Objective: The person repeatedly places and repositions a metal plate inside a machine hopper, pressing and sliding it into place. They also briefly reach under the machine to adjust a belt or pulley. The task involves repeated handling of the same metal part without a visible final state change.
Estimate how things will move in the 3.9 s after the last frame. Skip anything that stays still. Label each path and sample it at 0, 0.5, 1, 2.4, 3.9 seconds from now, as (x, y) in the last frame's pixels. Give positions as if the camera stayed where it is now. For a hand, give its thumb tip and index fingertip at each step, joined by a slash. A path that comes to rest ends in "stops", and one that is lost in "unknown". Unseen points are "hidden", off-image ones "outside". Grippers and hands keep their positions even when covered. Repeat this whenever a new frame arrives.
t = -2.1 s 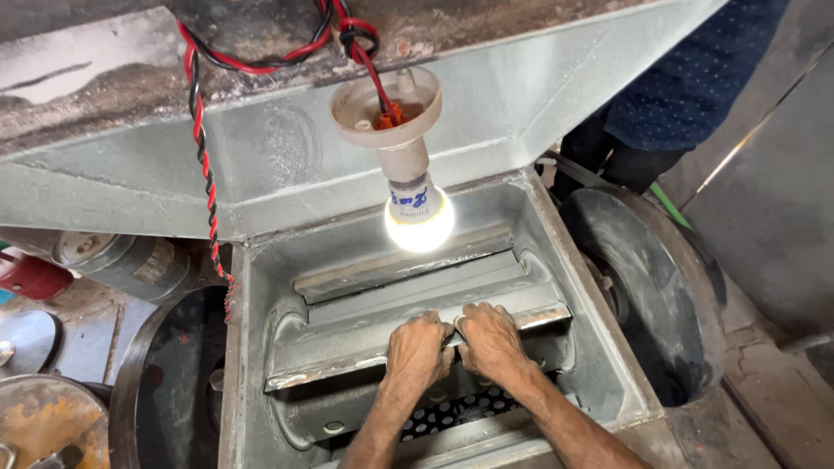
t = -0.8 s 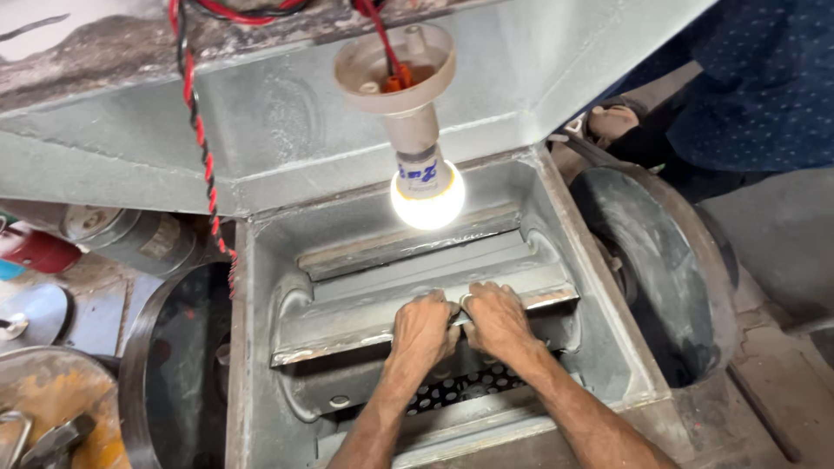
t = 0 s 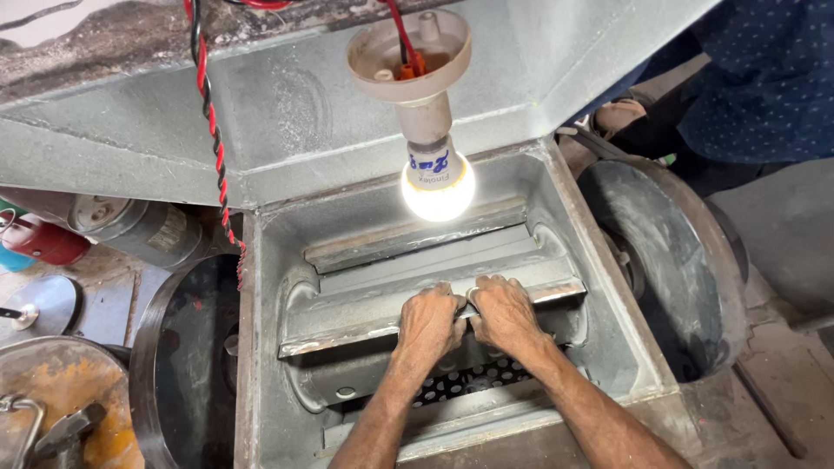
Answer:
grey metal rotor with blade plates: (430, 305) (432, 304) (434, 312) (468, 313) (666, 234)
left hand: (458, 325)/(460, 304) (461, 323)/(461, 307) (464, 327)/(461, 316) (495, 360)/(482, 320) (548, 132)/(544, 138)
right hand: (481, 320)/(479, 305) (482, 321)/(480, 306) (482, 318)/(483, 308) (535, 373)/(500, 319) (524, 146)/(505, 142)

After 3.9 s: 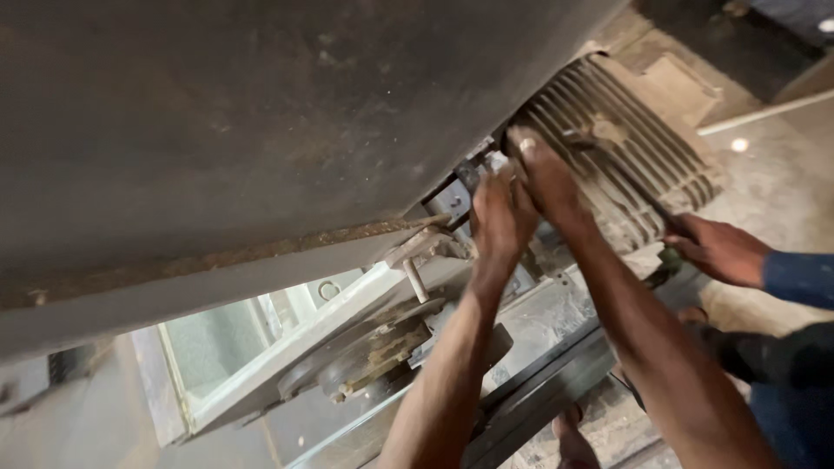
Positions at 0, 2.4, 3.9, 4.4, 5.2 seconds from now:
grey metal rotor with blade plates: (323, 292) (323, 292) (303, 140) (321, 166) (339, 186)
left hand: (516, 179)/(520, 180) (516, 173)/(487, 139) (193, 222)/(199, 210) (245, 139)/(259, 133) (305, 127)/(321, 125)
right hand: (518, 163)/(513, 134) (531, 199)/(522, 186) (288, 150)/(312, 135) (321, 161)/(348, 174) (303, 177)/(317, 188)

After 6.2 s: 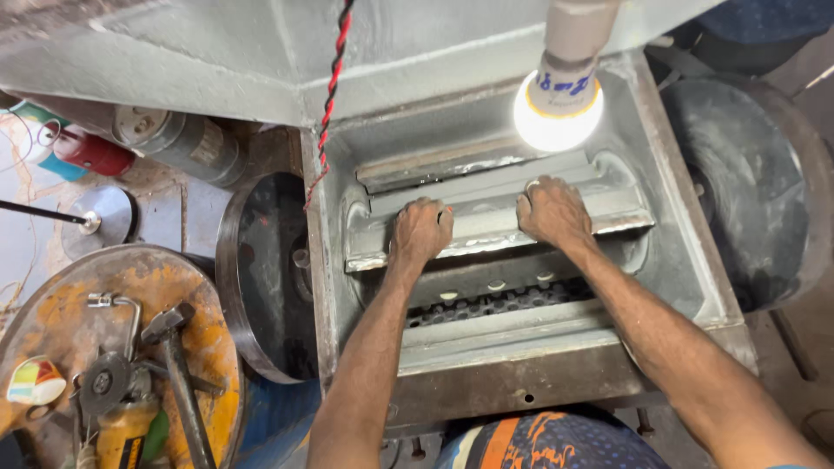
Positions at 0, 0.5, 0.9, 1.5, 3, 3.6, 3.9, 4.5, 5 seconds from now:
left hand: (444, 214)/(440, 211) (446, 209)/(441, 208) (446, 205)/(441, 207) (458, 204)/(454, 220) (485, 206)/(480, 212) (488, 197)/(481, 212) (484, 201)/(480, 220) (488, 196)/(481, 208) (494, 192)/(488, 209)
right hand: (522, 200)/(532, 197) (522, 197)/(534, 192) (524, 195)/(538, 191) (512, 187)/(519, 172) (510, 191)/(513, 186) (512, 182)/(514, 175) (515, 180)/(516, 174) (510, 181)/(511, 171) (508, 180)/(507, 163)

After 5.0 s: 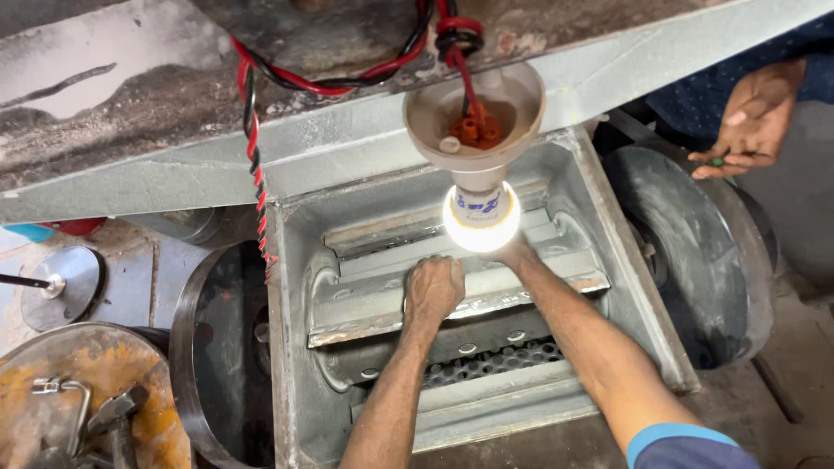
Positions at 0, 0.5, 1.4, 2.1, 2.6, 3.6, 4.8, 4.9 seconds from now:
left hand: (454, 265)/(450, 281) (451, 261)/(446, 275) (458, 273)/(450, 283) (451, 272)/(443, 277) (449, 279)/(444, 286) (452, 276)/(446, 286) (462, 313)/(462, 276) (462, 311)/(462, 274)
right hand: (474, 243)/(473, 226) (474, 245)/(474, 223) (473, 252)/(477, 243) (472, 250)/(469, 239) (469, 248)/(467, 240) (462, 251)/(465, 242) (480, 308)/(478, 268) (481, 312)/(480, 270)

